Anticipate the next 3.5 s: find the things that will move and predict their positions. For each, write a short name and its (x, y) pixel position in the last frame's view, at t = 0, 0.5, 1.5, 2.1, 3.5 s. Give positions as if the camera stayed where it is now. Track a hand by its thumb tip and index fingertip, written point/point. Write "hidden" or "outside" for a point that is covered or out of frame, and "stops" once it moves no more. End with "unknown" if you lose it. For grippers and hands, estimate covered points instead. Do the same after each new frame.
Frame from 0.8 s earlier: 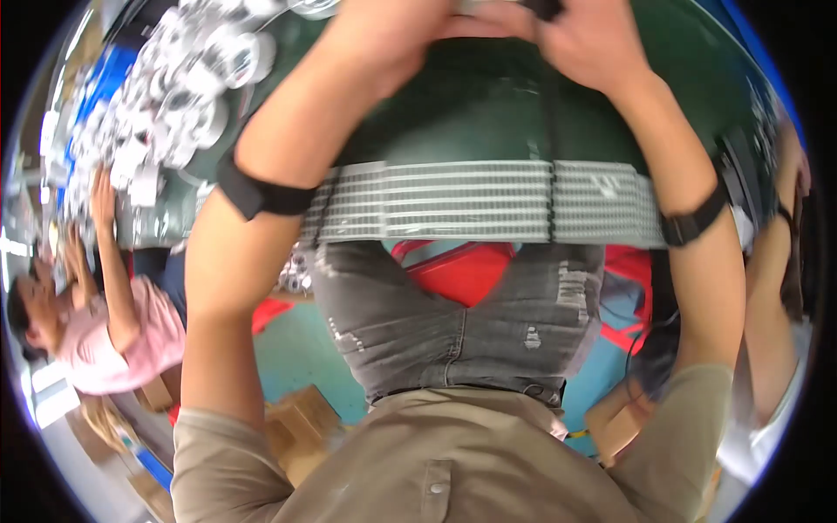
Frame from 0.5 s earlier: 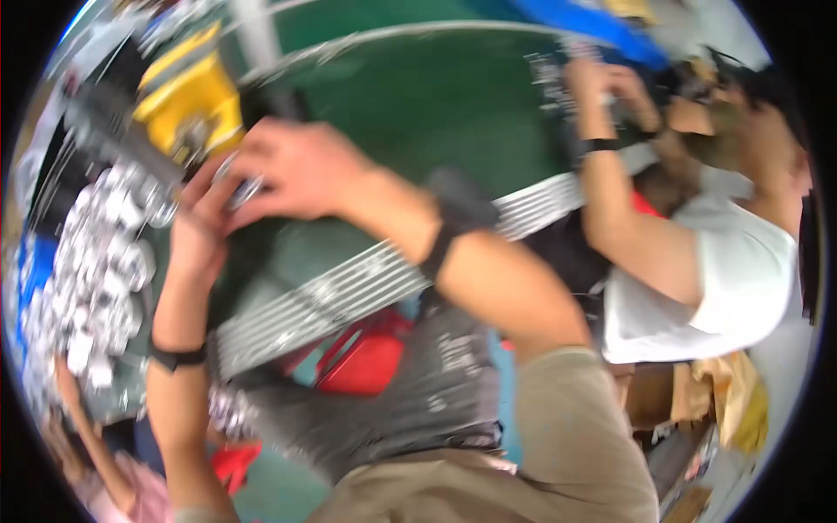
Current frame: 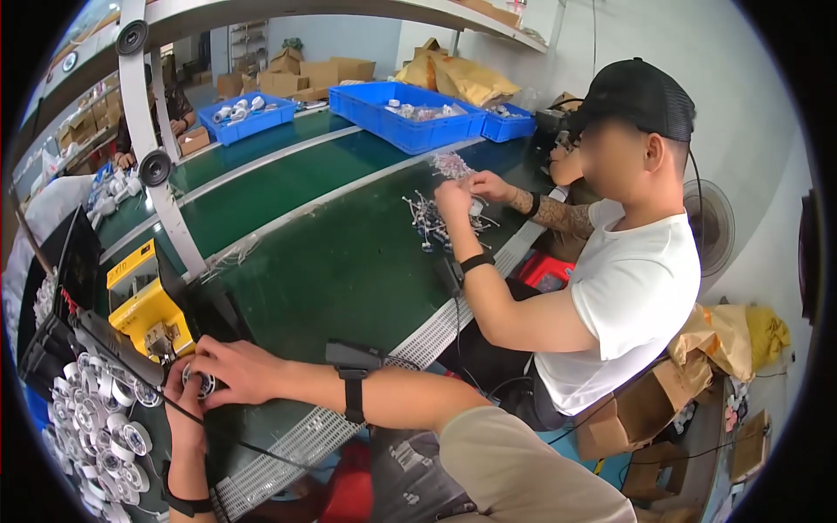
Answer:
white round plastic housing: (199, 382) (210, 384) (237, 389) (241, 372) (250, 378)
grey electric screwdriver: (115, 346) (115, 346) (116, 347) (109, 276) (97, 290)
left hand: (195, 374)/(195, 355) (203, 381)/(204, 361) (226, 372)/(234, 361) (232, 370)/(238, 359) (241, 375)/(250, 365)
right hand: (213, 408)/(191, 367) (219, 409)/(203, 370) (166, 358)/(159, 294) (149, 267)/(152, 231) (133, 293)/(132, 269)

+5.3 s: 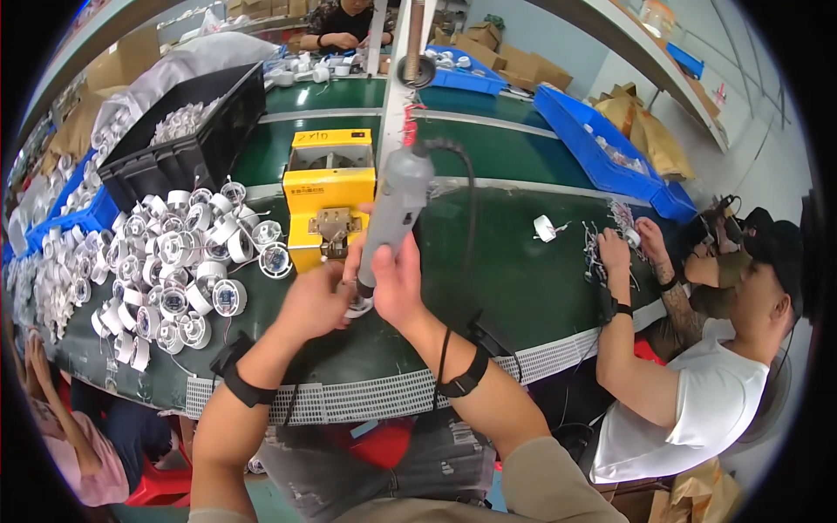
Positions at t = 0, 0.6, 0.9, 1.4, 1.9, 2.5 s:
grey electric screwdriver: (394, 213) (311, 205) stops
white round plastic housing: (544, 229) (545, 229) (524, 215) (419, 251) (416, 259) (395, 261)
left hand: (344, 284)/(348, 278) (257, 230)/(237, 190) (251, 263)/(249, 250) (372, 318)/(380, 264) (373, 311)/(363, 251) (342, 293)/(325, 240)
right hand: (380, 244)/(370, 205) (530, 233)/(552, 229) (506, 225)/(522, 217) (378, 281)/(392, 262) (365, 291)/(378, 270) (384, 301)/(391, 255)

